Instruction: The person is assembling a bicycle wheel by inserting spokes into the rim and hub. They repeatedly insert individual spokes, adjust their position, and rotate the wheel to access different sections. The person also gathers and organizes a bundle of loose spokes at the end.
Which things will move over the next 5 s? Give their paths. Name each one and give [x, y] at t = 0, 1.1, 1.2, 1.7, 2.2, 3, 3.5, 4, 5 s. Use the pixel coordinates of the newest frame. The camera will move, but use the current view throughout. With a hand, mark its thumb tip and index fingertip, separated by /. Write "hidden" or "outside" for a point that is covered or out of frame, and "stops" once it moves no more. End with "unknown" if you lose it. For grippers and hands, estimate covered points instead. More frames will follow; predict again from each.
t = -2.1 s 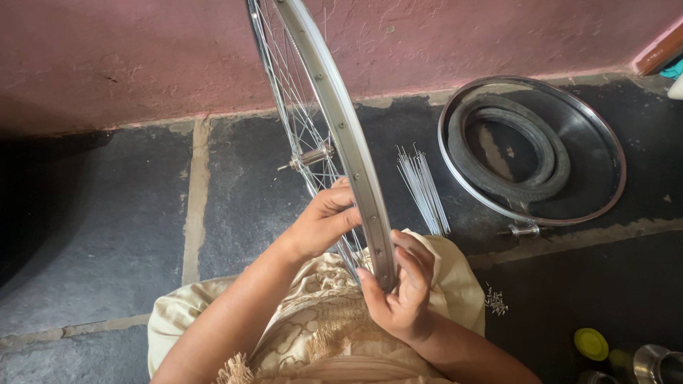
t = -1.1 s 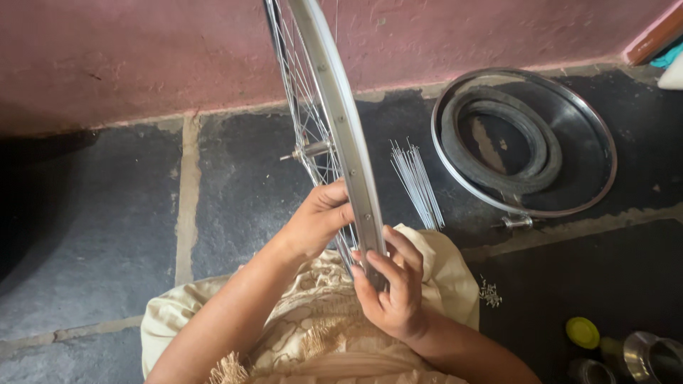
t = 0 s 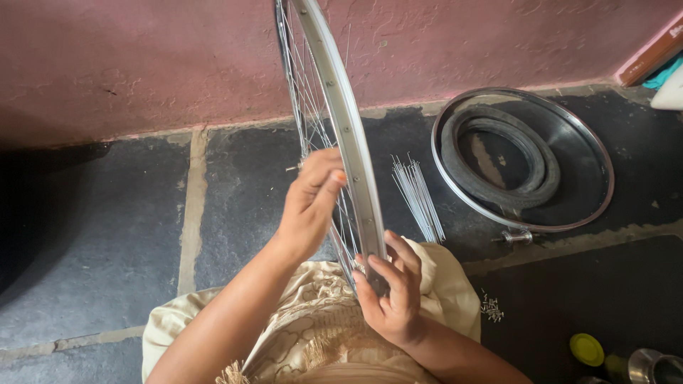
spoked silver bicycle wheel: [329, 149] [287, 161] [283, 157] [294, 155] [297, 152] [296, 165] [272, 165] [284, 163] [270, 161]
left hand: [344, 177]/[353, 162] [196, 234]/[192, 172] [207, 235]/[203, 175] [232, 247]/[235, 188] [235, 263]/[238, 211] [240, 236]/[249, 212] [206, 277]/[212, 246] [207, 273]/[223, 232] [165, 280]/[170, 247]
right hand: [356, 274]/[374, 255] [332, 120]/[354, 86] [307, 149]/[284, 137] [281, 168]/[276, 154] [290, 171]/[280, 171] [285, 207]/[274, 199] [460, 252]/[470, 236] [473, 282]/[485, 270] [463, 262]/[471, 247]

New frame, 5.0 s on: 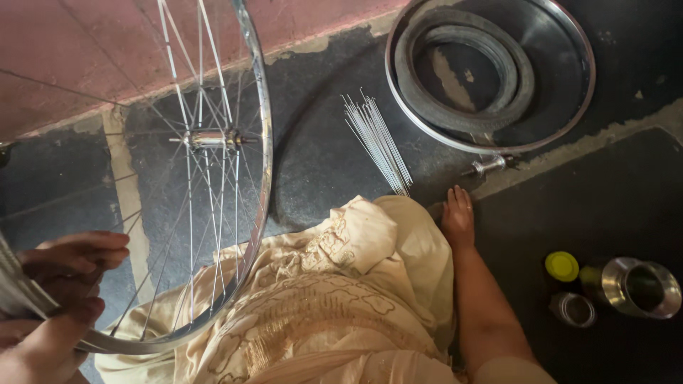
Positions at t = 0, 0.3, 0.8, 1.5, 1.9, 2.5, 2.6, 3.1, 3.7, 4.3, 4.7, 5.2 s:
spoked silver bicycle wheel: [187, 139] [181, 142] [192, 135] [201, 138] [201, 136] [201, 133] [203, 128] [229, 128] [244, 125] [246, 127] [243, 130] [235, 134]
small metal spoke nipple: hidden hidden hidden hidden [466, 209] [474, 214] [470, 211] [357, 255] [331, 274] [353, 263] [344, 202] [315, 195]
left hand: [95, 305]/[86, 271] [113, 309]/[110, 276] [140, 284]/[141, 239] [149, 282]/[153, 239] [149, 281]/[153, 238] [155, 263]/[146, 231] [179, 242]/[165, 217] [328, 203]/[316, 169] [314, 196]/[323, 185] [312, 192]/[323, 191] [314, 184]/[324, 181] [313, 185]/[324, 178]
right hand: [441, 194]/[448, 178] [438, 176]/[437, 163] [448, 201]/[474, 188] [463, 190]/[467, 183] [463, 194]/[468, 193] [488, 193]/[490, 193] [483, 193]/[485, 191] [363, 257]/[363, 253] [334, 277]/[331, 271] [359, 264]/[354, 258] [354, 201]/[354, 196] [321, 195]/[320, 191]

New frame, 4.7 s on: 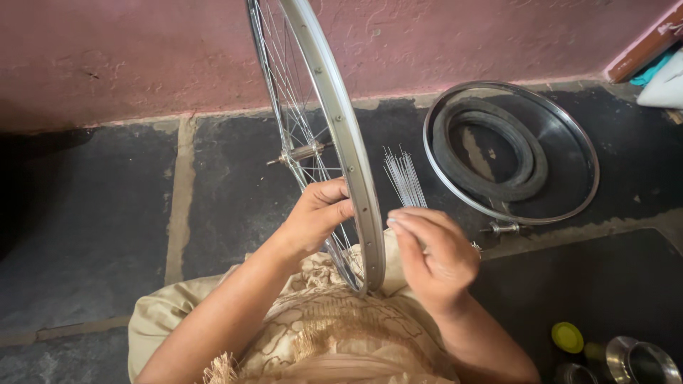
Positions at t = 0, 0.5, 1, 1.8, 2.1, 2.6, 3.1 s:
small metal spoke nipple: [391, 221] [368, 210] [367, 209] [368, 216] hidden hidden hidden
right hand: [398, 222]/[402, 216] [371, 212]/[375, 205] [369, 214]/[369, 207] [379, 233]/[368, 220] [367, 262]/[383, 233] [352, 262]/[378, 253] [351, 262]/[375, 254]

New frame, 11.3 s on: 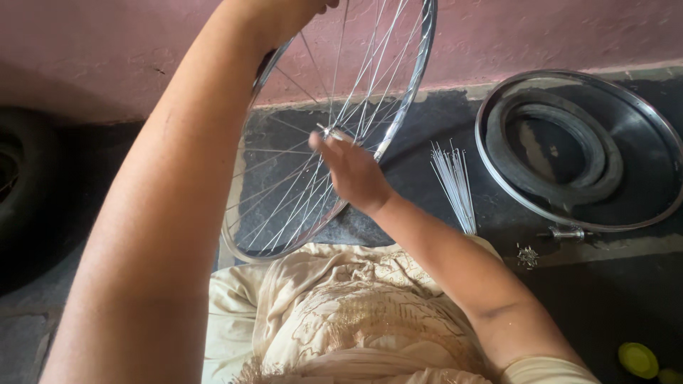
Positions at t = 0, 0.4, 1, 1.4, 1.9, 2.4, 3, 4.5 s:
spoked silver bicycle wheel: [331, 133] [330, 127] [329, 127] [324, 132] [320, 143] [278, 145] [278, 134] [371, 140]
right hand: [326, 150]/[311, 132] [332, 135]/[318, 109] [329, 121]/[338, 109] [323, 109]/[319, 107] [322, 113]/[317, 109] [499, 225]/[501, 216] [503, 243]/[509, 244] [407, 287]/[407, 278]

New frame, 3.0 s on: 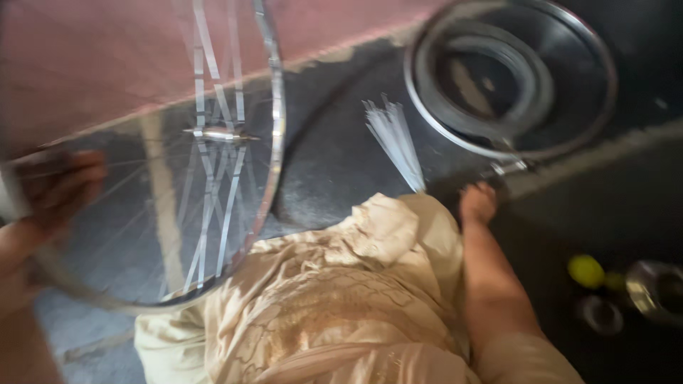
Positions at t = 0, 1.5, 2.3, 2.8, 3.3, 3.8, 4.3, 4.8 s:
spoked silver bicycle wheel: [192, 134] [288, 121] [265, 138] [258, 142] [261, 140] [256, 142] stops
small metal spoke nipple: hidden [359, 257] [355, 281] [382, 277] [363, 203] [360, 202] [360, 200] [355, 193]
left hand: [59, 203]/[74, 167] [347, 183]/[363, 154] [348, 205]/[357, 197] [348, 205]/[352, 202] [349, 195]/[354, 190] [351, 192]/[358, 191] stops
right hand: [461, 185]/[466, 184] [364, 263]/[363, 253] [362, 288]/[356, 281] [389, 280]/[387, 270] [372, 202]/[367, 196] [366, 198]/[365, 193] [364, 204]/[363, 199] [367, 201]/[359, 195]

